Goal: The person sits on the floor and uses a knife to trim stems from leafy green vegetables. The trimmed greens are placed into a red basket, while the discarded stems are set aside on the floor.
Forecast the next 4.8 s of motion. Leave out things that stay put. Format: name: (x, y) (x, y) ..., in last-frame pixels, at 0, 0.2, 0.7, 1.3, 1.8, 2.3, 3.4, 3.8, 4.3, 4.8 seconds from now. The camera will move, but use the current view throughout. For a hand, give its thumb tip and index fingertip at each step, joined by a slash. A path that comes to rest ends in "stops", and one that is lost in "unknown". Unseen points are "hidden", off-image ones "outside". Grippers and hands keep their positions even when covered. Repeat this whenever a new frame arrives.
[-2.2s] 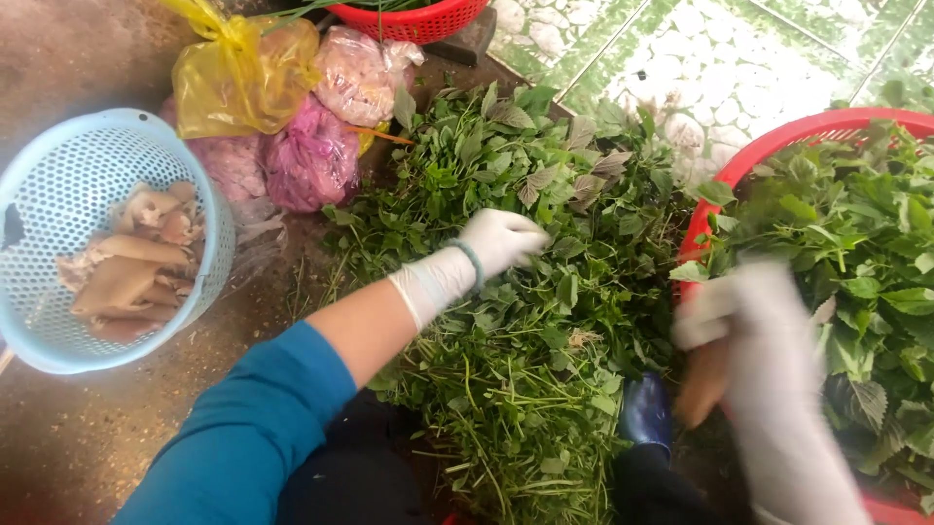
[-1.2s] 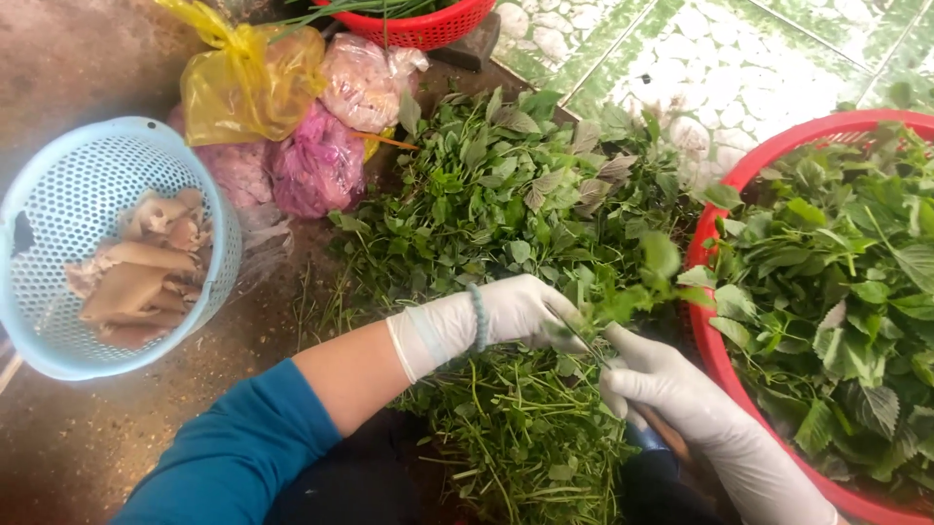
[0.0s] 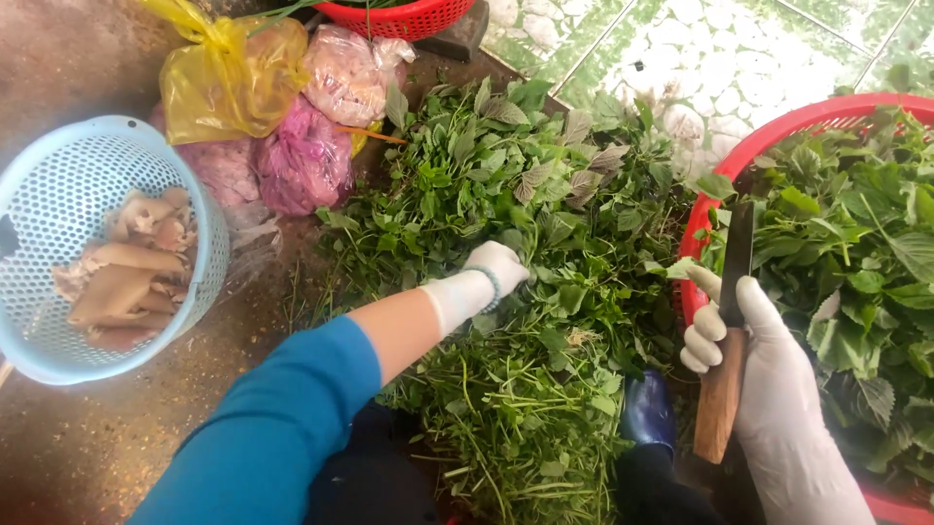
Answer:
knife with wooden handle: (730, 332) (670, 361) (673, 349) (708, 331) (629, 363) (729, 329) (630, 364) (624, 368) (776, 355) (683, 332)
leafy green sprig: (531, 260) (557, 231) (654, 258) hidden hidden hidden hidden hidden hidden hidden
leafy green sprig: hidden hidden hidden (538, 280) (598, 254) hidden hidden hidden hidden hidden
leafy green sprig: hidden hidden hidden hidden hidden (557, 305) (635, 272) (666, 273) (766, 243) hidden
left hand: (532, 273)/(521, 279) (550, 278)/(554, 280) (585, 344)/(585, 347) (515, 284)/(525, 290) (592, 318)/(583, 314) (538, 331)/(522, 329) (553, 301)/(555, 310) (574, 316)/(576, 325) (511, 292)/(509, 299) (369, 251)/(363, 223)
right hand: (743, 275)/(682, 266) (653, 310)/(626, 354) (673, 287)/(648, 293) (717, 278)/(666, 271) (604, 326)/(587, 291) (748, 265)/(722, 259) (604, 320)/(603, 299) (593, 331)/(576, 301) (760, 307)/(748, 323) (682, 276)/(644, 275)

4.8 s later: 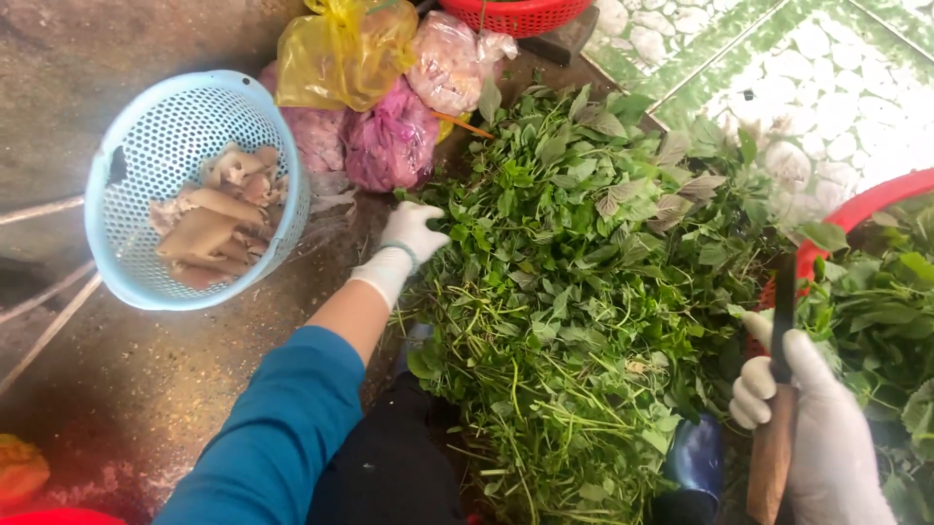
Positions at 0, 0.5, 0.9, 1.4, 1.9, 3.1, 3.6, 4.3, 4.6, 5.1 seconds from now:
knife with wooden handle: (781, 386) (745, 388) (732, 385) (724, 389) (729, 389) (711, 417) (706, 426) (694, 404) (708, 404) (878, 427)
handful of leafy greens: (455, 219) (444, 219) (554, 238) hidden hidden hidden hidden hidden hidden hidden
leafy green sprig: hidden hidden hidden hidden (550, 234) (611, 242) (693, 355) hidden hidden hidden
leafy green sprig: hidden hidden hidden hidden hidden hidden hidden (676, 273) (679, 299) hidden
left hand: (443, 240)/(441, 211) (416, 231)/(417, 205) (508, 240)/(524, 218) (498, 255)/(474, 264) (527, 259)/(530, 275) (600, 290)/(596, 288) (645, 360)/(640, 356) (633, 287)/(631, 277) (659, 331)/(659, 321) (643, 346)/(631, 353)
right hand: (793, 327)/(742, 317) (749, 331)/(706, 320) (732, 327)/(688, 313) (723, 329)/(679, 319) (726, 332)/(681, 324) (687, 349)/(687, 419) (674, 350)/(666, 316) (686, 365)/(637, 344) (700, 351)/(669, 314) (933, 347)/(880, 341)

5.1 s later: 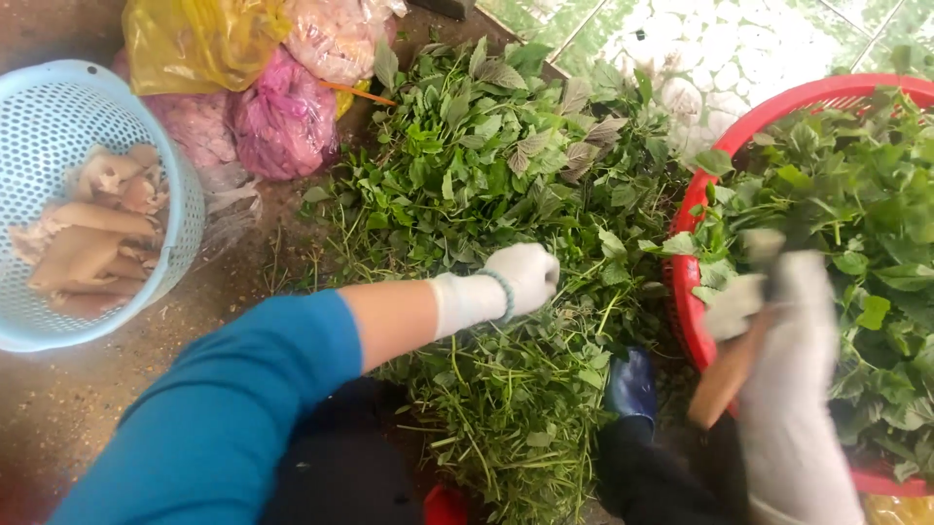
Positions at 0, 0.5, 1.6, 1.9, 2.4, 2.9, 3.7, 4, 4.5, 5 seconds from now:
knife with wooden handle: (754, 324) (629, 345) (635, 340) (604, 349) (608, 303) (586, 337) (718, 292) (678, 302) (650, 309) (596, 340)
leafy green sprig: hidden (599, 256) (560, 237) (580, 239) (566, 220) (602, 285) hidden hidden hidden hidden
left hand: (563, 290)/(555, 299) (575, 301)/(565, 289) (560, 298)/(546, 292) (582, 314)/(565, 306) (552, 279)/(540, 271) (526, 303)/(536, 293) (490, 243)/(492, 261) (480, 212)/(457, 228) (448, 242)/(454, 239) (465, 262)/(463, 261)
right hand: (789, 243)/(750, 246) (592, 310)/(616, 315) (609, 316)/(622, 319) (581, 295)/(598, 299) (599, 276)/(572, 279) (566, 294)/(559, 358) (776, 236)/(686, 225) (708, 252)/(636, 243) (665, 254)/(604, 255) (587, 292)/(541, 296)

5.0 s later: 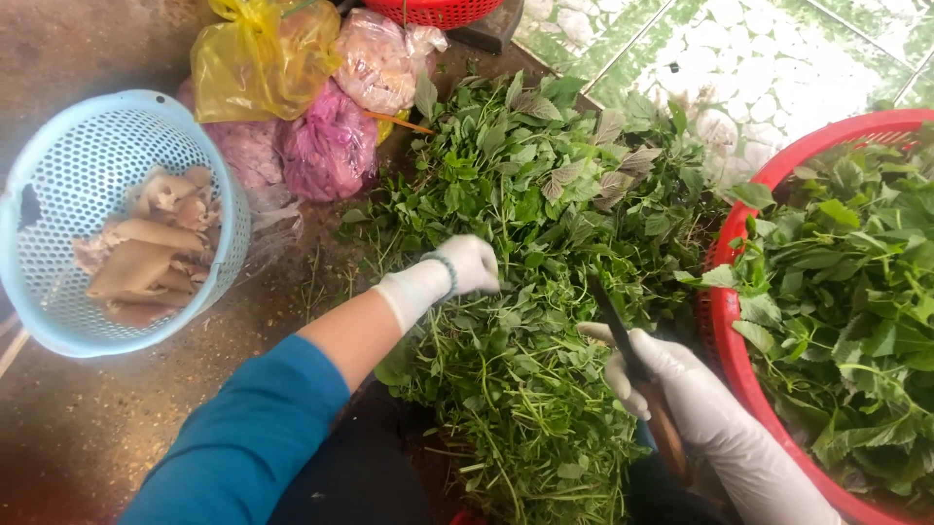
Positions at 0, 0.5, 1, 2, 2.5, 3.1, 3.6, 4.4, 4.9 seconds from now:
knife with wooden handle: (639, 379) (646, 371) (643, 376) (640, 389) (753, 384) (754, 363) (709, 366) (675, 376) (695, 389)
leafy green sprig: hidden hidden (511, 335) (577, 333) (782, 296) hidden hidden hidden hidden
leafy green sprig: hidden hidden hidden hidden hidden (595, 218) (639, 279) (639, 229) (599, 232)
left hand: (500, 292)/(497, 289) (477, 243)/(476, 238) (496, 372)/(499, 363) (580, 346)/(576, 323) (589, 399)/(574, 398) (566, 258)/(565, 266) (625, 279)/(629, 277) (641, 300)/(632, 291) (617, 273)/(617, 272)
right hand: (631, 330)/(580, 330) (642, 323)/(589, 323) (635, 323)/(593, 325) (627, 355)/(589, 320) (751, 352)/(741, 350) (777, 307)/(714, 290) (721, 304)/(670, 310) (680, 335)/(643, 304) (690, 309)/(672, 310)

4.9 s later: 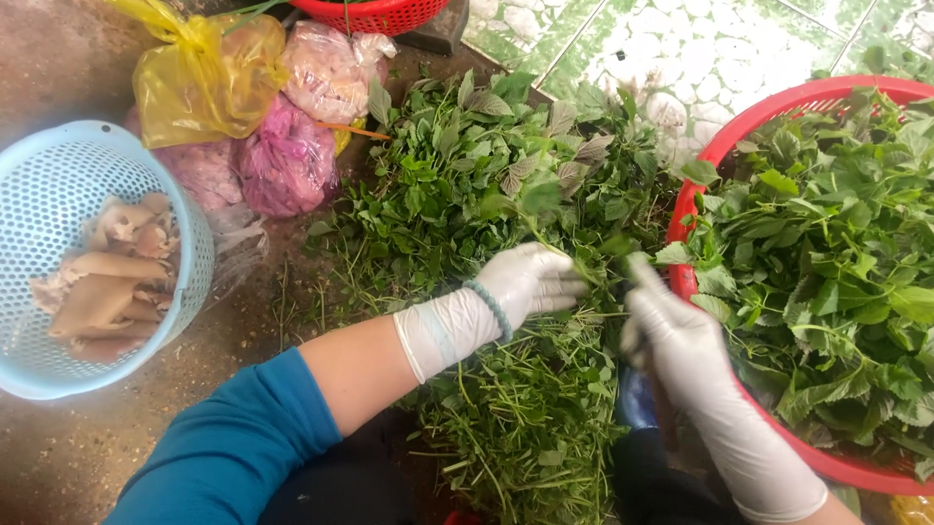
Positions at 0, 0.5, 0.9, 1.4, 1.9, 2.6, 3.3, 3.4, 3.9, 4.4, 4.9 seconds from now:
knife with wooden handle: (652, 365) (663, 371) (708, 355) (708, 320) (701, 324) (669, 355) (666, 379) (669, 366) (651, 339) (675, 349) (700, 361)
leafy green sprig: (552, 222) (634, 248) (751, 259) hidden hidden hidden hidden hidden hidden hidden hidden
leafy green sprig: hidden hidden hidden hidden (509, 235) (594, 259) (582, 227) (588, 237) (599, 250) (763, 115) (653, 279)
left hand: (572, 260)/(572, 259) (598, 287)/(601, 289) (623, 408)/(631, 409) (458, 266)/(460, 255) (487, 254)/(500, 242) (573, 276)/(573, 257) (577, 245)/(575, 237) (578, 249)/(577, 242) (596, 258)/(590, 251) (735, 167)/(736, 108) (635, 289)/(632, 278)
right hand: (641, 288)/(626, 290) (639, 309)/(603, 293) (714, 271)/(718, 297) (724, 262)/(671, 253) (714, 269)/(663, 259) (646, 297)/(646, 276) (606, 339)/(611, 316) (637, 304)/(630, 299) (617, 307)/(627, 288) (599, 338)/(599, 329) (666, 308)/(668, 284)

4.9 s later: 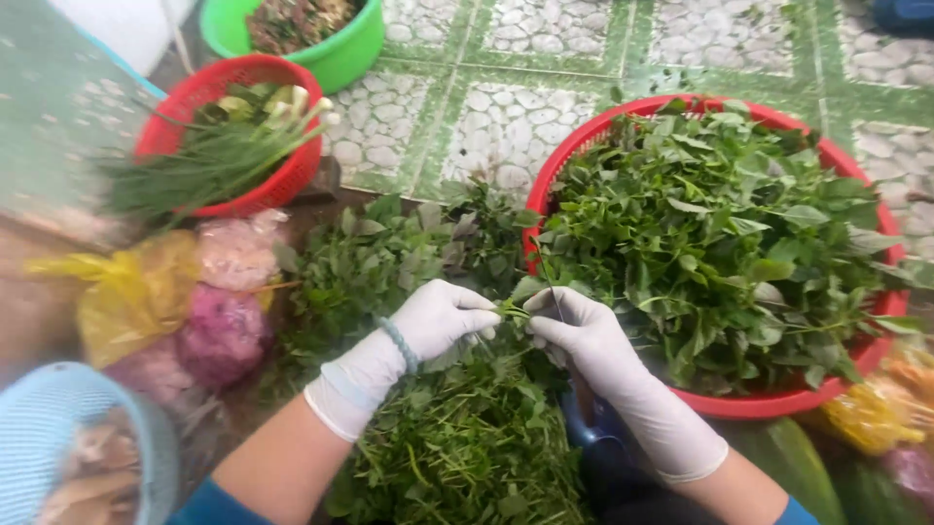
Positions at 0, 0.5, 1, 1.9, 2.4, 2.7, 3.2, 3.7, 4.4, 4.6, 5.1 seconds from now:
knife with wooden handle: (572, 357) (623, 315) (540, 329) (552, 312) hidden hidden hidden (534, 359) (591, 335) (623, 329) (590, 350)
leafy green sprig: (511, 309) (451, 320) (502, 333) (517, 326) (511, 286) hidden hidden hidden hidden hidden hidden
leafy green sprig: hidden hidden hidden hidden hidden hidden (494, 316) (471, 274) (544, 306) (537, 288) (502, 254)
left hand: (497, 323)/(500, 314) (433, 337)/(427, 324) (496, 353)/(488, 339) (519, 316)/(523, 318) (541, 240)/(540, 230) (446, 198)/(441, 198) (483, 315)/(491, 311) (449, 284)/(453, 267) (537, 330)/(538, 309) (521, 293)/(518, 277) (479, 260)/(486, 250)
right hand: (529, 327)/(525, 309) (595, 297)/(593, 288) (514, 347)/(508, 337) (547, 316)/(530, 322) (500, 414)/(489, 385) (521, 442)/(494, 404) (528, 418)/(513, 396) (522, 363)/(502, 348) (568, 313)/(556, 279) (609, 292)/(588, 285) (585, 293)/(530, 284)

